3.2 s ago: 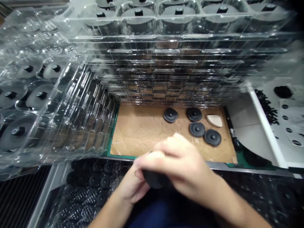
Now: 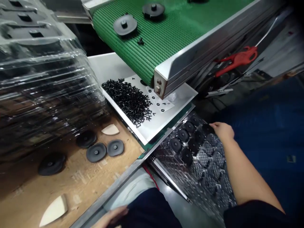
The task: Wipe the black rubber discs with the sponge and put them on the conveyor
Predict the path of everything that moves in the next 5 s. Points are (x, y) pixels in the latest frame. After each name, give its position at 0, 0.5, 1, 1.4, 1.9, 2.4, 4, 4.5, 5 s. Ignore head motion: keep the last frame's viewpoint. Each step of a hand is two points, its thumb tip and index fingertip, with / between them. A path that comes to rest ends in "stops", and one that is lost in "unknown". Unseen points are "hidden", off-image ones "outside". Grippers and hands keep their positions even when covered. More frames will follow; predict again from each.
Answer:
black rubber disc: (125, 25) (125, 25) (125, 25) (119, 41) outside outside hidden hidden hidden
right hand: (211, 124)/(213, 123) (171, 127)/(170, 117) (95, 77)/(89, 67) (105, 50)/(104, 32) outside outside unknown

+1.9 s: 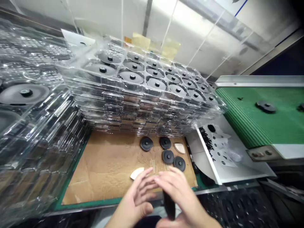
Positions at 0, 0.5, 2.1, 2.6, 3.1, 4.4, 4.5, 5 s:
cream triangular sponge: (137, 173) (137, 173) (132, 208) (142, 182) (130, 185) (133, 183) (138, 211) (136, 178)
black rubber disc: (169, 204) (139, 215) (142, 193) hidden hidden (136, 201) (137, 191) (140, 200)
left hand: (148, 205)/(151, 169) (132, 215)/(141, 185) (145, 205)/(145, 178) unknown
right hand: outside/(154, 182) outside/(128, 189) (151, 209)/(138, 201) (151, 197)/(131, 201) (151, 187)/(136, 183) (151, 190)/(143, 180) (142, 201)/(130, 199) (149, 197)/(136, 190)

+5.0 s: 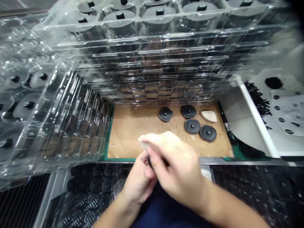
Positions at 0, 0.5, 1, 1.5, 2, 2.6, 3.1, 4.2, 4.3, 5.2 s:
cream triangular sponge: (143, 143) (160, 153) (176, 136) (171, 149) (164, 166) (169, 148) (175, 143) (166, 156) (167, 154) (159, 150)
black rubber disc: (151, 162) (151, 156) (147, 144) (146, 144) (146, 150) (145, 143) (145, 145) (147, 156) (148, 155) (141, 150)
left hand: (156, 167)/(161, 144) (145, 165)/(150, 139) (139, 145)/(142, 132) (143, 151)/(142, 132) (150, 158)/(143, 135) (139, 148)/(140, 132) (138, 148)/(142, 131) (141, 156)/(147, 138) (143, 157)/(147, 138) (140, 165)/(134, 136)
right hand: (156, 160)/(143, 153) (170, 160)/(158, 151) (174, 139)/(171, 133) (171, 151)/(163, 145) (167, 162)/(158, 160) (172, 147)/(169, 143) (173, 148)/(169, 139) (168, 156)/(157, 153) (168, 158)/(157, 155) (161, 165)/(148, 160)

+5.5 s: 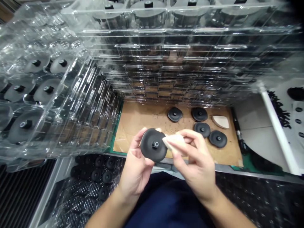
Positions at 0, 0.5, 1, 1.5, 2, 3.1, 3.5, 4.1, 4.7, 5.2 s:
cream triangular sponge: (174, 142) (170, 150) (177, 158) (156, 138) hidden hidden (171, 138) (154, 155) (168, 146) (169, 151)
black rubber disc: (154, 145) (156, 142) (153, 138) (157, 152) (165, 160) (168, 174) (157, 154) (163, 145) (164, 164) (163, 160)
left hand: (155, 160)/(145, 131) (154, 151)/(147, 128) (147, 140)/(148, 127) (165, 155)/(164, 139) (161, 158)/(168, 139) (167, 163)/(170, 148) (151, 159)/(157, 138) (162, 160)/(161, 137) (162, 162)/(166, 141) (155, 161)/(167, 142)
right hand: (171, 162)/(161, 155) (172, 154)/(166, 145) (177, 152)/(172, 153) (165, 155)/(152, 149) (174, 145)/(160, 144) (176, 162)/(153, 168) (172, 140)/(165, 138) (167, 164)/(152, 154) (183, 156)/(165, 154) (177, 160)/(171, 157)

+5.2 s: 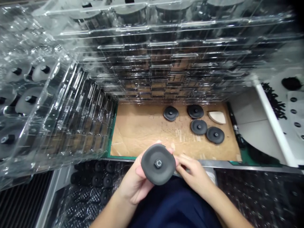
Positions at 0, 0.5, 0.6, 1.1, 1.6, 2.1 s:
cream triangular sponge: (163, 155) (164, 160) (165, 159) (166, 154) (203, 161) (182, 158)
black rubber disc: (158, 164) (163, 172) (165, 180) (156, 157) (158, 157) (154, 155)
left hand: (149, 167)/(162, 144) (156, 176)/(170, 151) (158, 169)/(170, 153) (152, 168)/(158, 138) (158, 169)/(156, 138) (151, 164)/(149, 138)
right hand: (176, 159)/(169, 157) (174, 161)/(154, 164) (172, 165)/(153, 169) (174, 160)/(160, 151) (197, 157)/(191, 146) (186, 154)/(179, 150)

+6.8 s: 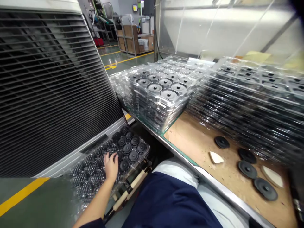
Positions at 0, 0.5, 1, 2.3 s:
black rubber disc: hidden outside hidden (237, 140)
left hand: (118, 155)/(115, 151) (175, 150)/(184, 153) (197, 139)/(202, 144) (215, 169)/(240, 162)

